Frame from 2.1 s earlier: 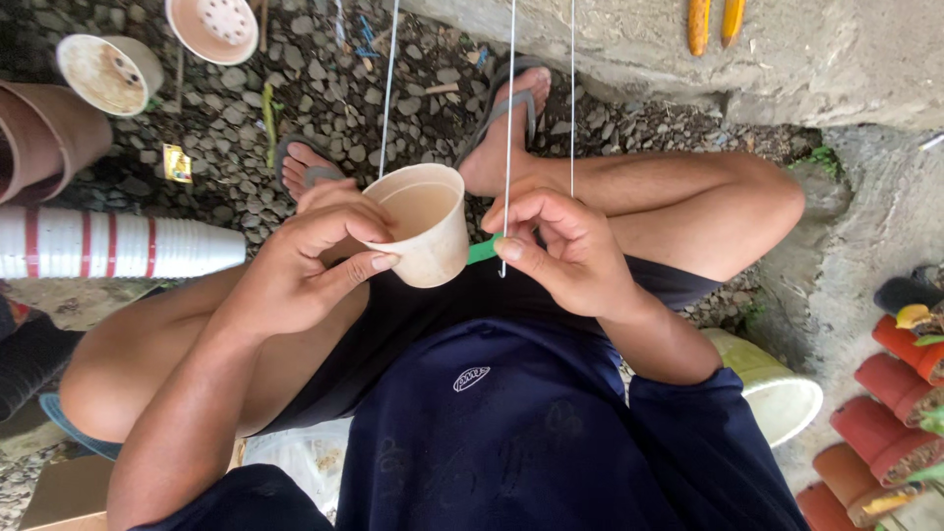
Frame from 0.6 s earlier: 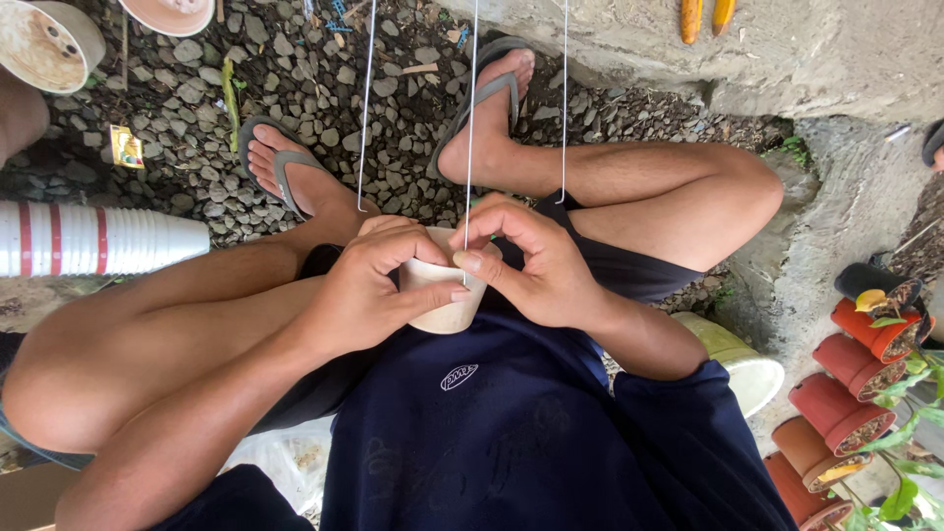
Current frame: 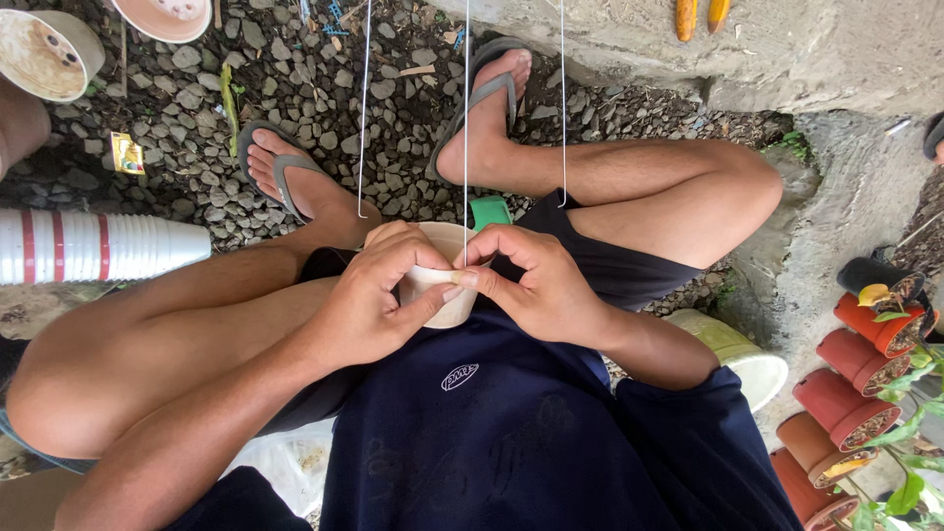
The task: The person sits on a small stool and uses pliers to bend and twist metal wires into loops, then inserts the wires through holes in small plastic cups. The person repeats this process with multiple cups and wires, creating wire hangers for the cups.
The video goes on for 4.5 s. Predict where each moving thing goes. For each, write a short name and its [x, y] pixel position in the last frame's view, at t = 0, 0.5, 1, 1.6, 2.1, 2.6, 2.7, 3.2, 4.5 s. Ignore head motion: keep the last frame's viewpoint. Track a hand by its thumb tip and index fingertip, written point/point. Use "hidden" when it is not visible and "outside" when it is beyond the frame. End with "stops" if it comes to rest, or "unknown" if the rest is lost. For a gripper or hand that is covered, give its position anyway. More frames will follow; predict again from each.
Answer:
small beige plastic cup: [438, 280] [446, 290] [442, 292] [437, 288] [445, 285] [448, 289] [449, 292] [450, 280] [450, 300]
three-pronged wire hanger: [466, 115] [473, 115] [466, 108] [453, 100] [461, 109] [463, 115] [463, 118] [460, 130] [460, 135]
yellow-handled pliers: [701, 15] [701, 15] [701, 15] [701, 15] [701, 15] [721, 4] [709, 19] [538, 228] [517, 260]
left hand: [456, 294]/[444, 279] [454, 292]/[445, 278] [452, 298]/[439, 279] [449, 282]/[435, 275] [450, 281]/[432, 282] [453, 287]/[450, 271] [455, 289]/[453, 273] [456, 284]/[457, 260] [464, 290]/[457, 281]
right hand: [463, 277]/[468, 267] [463, 274]/[471, 260] [453, 264]/[449, 249] [450, 262]/[442, 252] outside [691, 22]/outside [675, 57]/[704, 36] [556, 261]/[541, 238] [536, 284]/[546, 269]

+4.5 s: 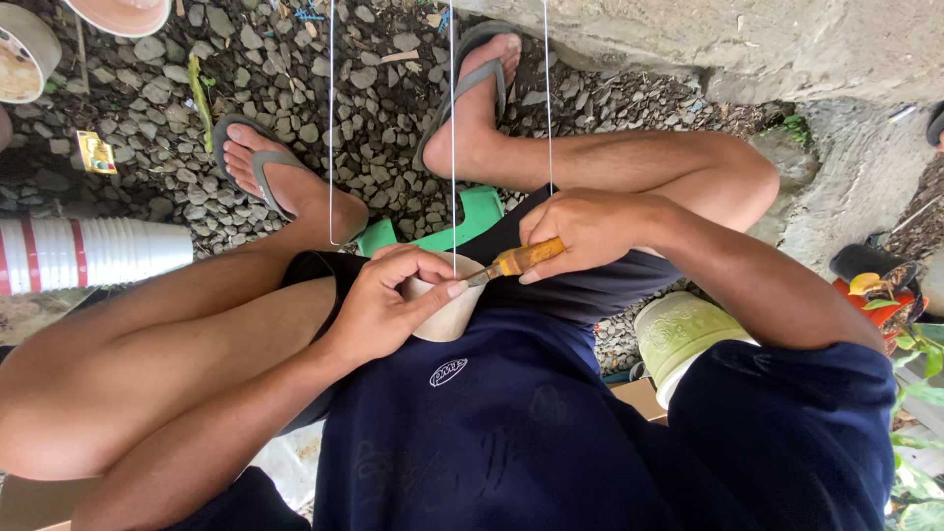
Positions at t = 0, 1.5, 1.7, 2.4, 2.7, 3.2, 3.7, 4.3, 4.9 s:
three-pronged wire hanger: [453, 125] [446, 124] [445, 121] [434, 113] [440, 117] stops
right hand: [533, 282]/[544, 265] [531, 286]/[542, 270] [530, 285]/[539, 271] [538, 286]/[520, 272] [544, 289]/[534, 271] [536, 301]/[523, 274] [539, 302]/[521, 279] stops

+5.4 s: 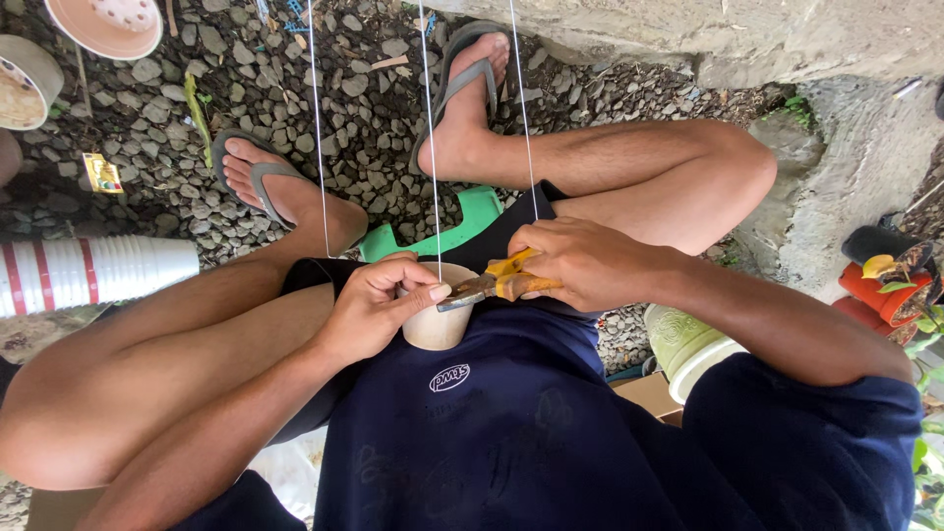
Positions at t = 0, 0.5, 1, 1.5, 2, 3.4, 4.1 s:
small beige plastic cup: [438, 310] [436, 311] [435, 310] [437, 305] [435, 302] [425, 319] [430, 278]
three-pronged wire hanger: [431, 128] [433, 129] [433, 126] [424, 115] [425, 91] [514, 38] [510, 121]
yellow-handled pliers: [503, 279] [501, 280] [499, 278] [536, 244] outside stops
left hand: [442, 293]/[443, 294] [441, 293]/[441, 294] [439, 294]/[440, 296] [434, 296]/[434, 292] [440, 299]/[428, 270] [432, 306]/[423, 295] [424, 302]/[422, 300]
right hand: [524, 304]/[514, 286] [529, 298]/[528, 281] [527, 291]/[532, 276] [556, 266]/[543, 246] [621, 3]/outside [541, 159]/[529, 165] [548, 167]/[540, 171]

